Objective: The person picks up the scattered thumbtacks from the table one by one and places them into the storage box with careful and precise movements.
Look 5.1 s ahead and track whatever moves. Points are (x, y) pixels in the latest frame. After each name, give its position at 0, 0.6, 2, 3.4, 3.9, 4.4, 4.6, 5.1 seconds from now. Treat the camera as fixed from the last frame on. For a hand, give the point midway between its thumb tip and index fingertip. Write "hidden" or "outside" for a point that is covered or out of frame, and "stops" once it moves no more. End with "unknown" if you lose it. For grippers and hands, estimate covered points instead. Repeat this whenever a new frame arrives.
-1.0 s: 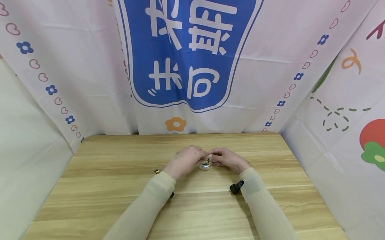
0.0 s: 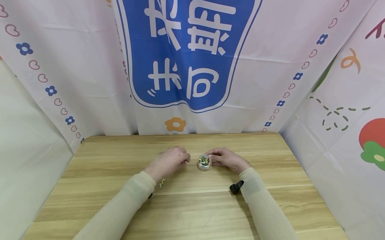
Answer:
small thumbtack: hidden hidden (176, 169) (202, 160) hidden hidden hidden hidden
left hand: (181, 163) (166, 169) (168, 171) (198, 160) (200, 159) (188, 156) (183, 157) (172, 158)

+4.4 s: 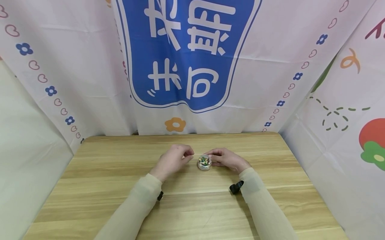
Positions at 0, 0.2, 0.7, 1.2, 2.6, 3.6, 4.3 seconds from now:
small thumbtack: hidden hidden hidden hidden (157, 169) (182, 161) (197, 161)
left hand: (188, 156) (183, 157) (172, 158) (167, 160) (152, 170) (176, 162) (191, 163)

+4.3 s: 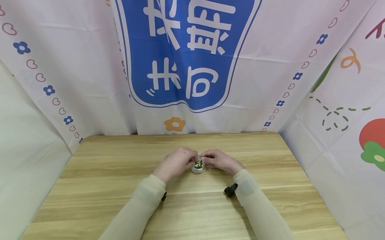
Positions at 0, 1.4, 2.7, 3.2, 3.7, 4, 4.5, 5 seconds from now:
yellow thumbtack: (157, 172) (157, 172) hidden hidden (181, 161) (189, 160) (196, 160) hidden
left hand: (191, 163) (162, 162) (157, 167) (165, 163) (175, 161) (182, 162) (190, 162) (184, 162)

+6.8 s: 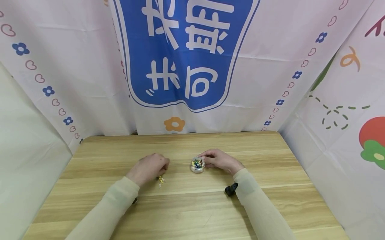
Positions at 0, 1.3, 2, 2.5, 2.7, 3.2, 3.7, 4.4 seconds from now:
dark thumbtack: hidden (188, 158) (196, 158) hidden hidden hidden hidden hidden
left hand: (159, 171) (183, 159) (190, 160) (182, 162) (178, 164) (166, 174) (159, 179) (159, 180)

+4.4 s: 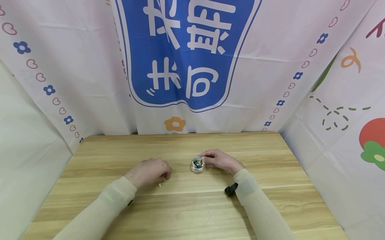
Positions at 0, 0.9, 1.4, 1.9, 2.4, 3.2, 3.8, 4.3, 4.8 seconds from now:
yellow thumbtack: (167, 178) (178, 171) (186, 164) (191, 163) hidden hidden hidden hidden hidden
left hand: (159, 180) (171, 172) (180, 165) (186, 164) (192, 164) (176, 158) (157, 168) (152, 175) (152, 176)

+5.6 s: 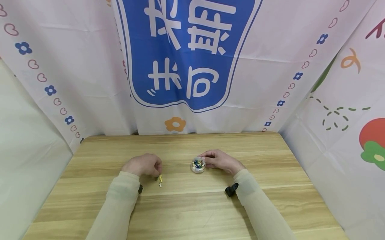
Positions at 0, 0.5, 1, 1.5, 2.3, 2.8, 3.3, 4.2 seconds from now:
dark blue thumbtack: (159, 172) (166, 165) (178, 158) (190, 159) hidden hidden hidden hidden
left hand: (153, 174) (159, 167) (173, 158) (185, 159) (188, 164) (171, 164) (159, 174) (157, 173)

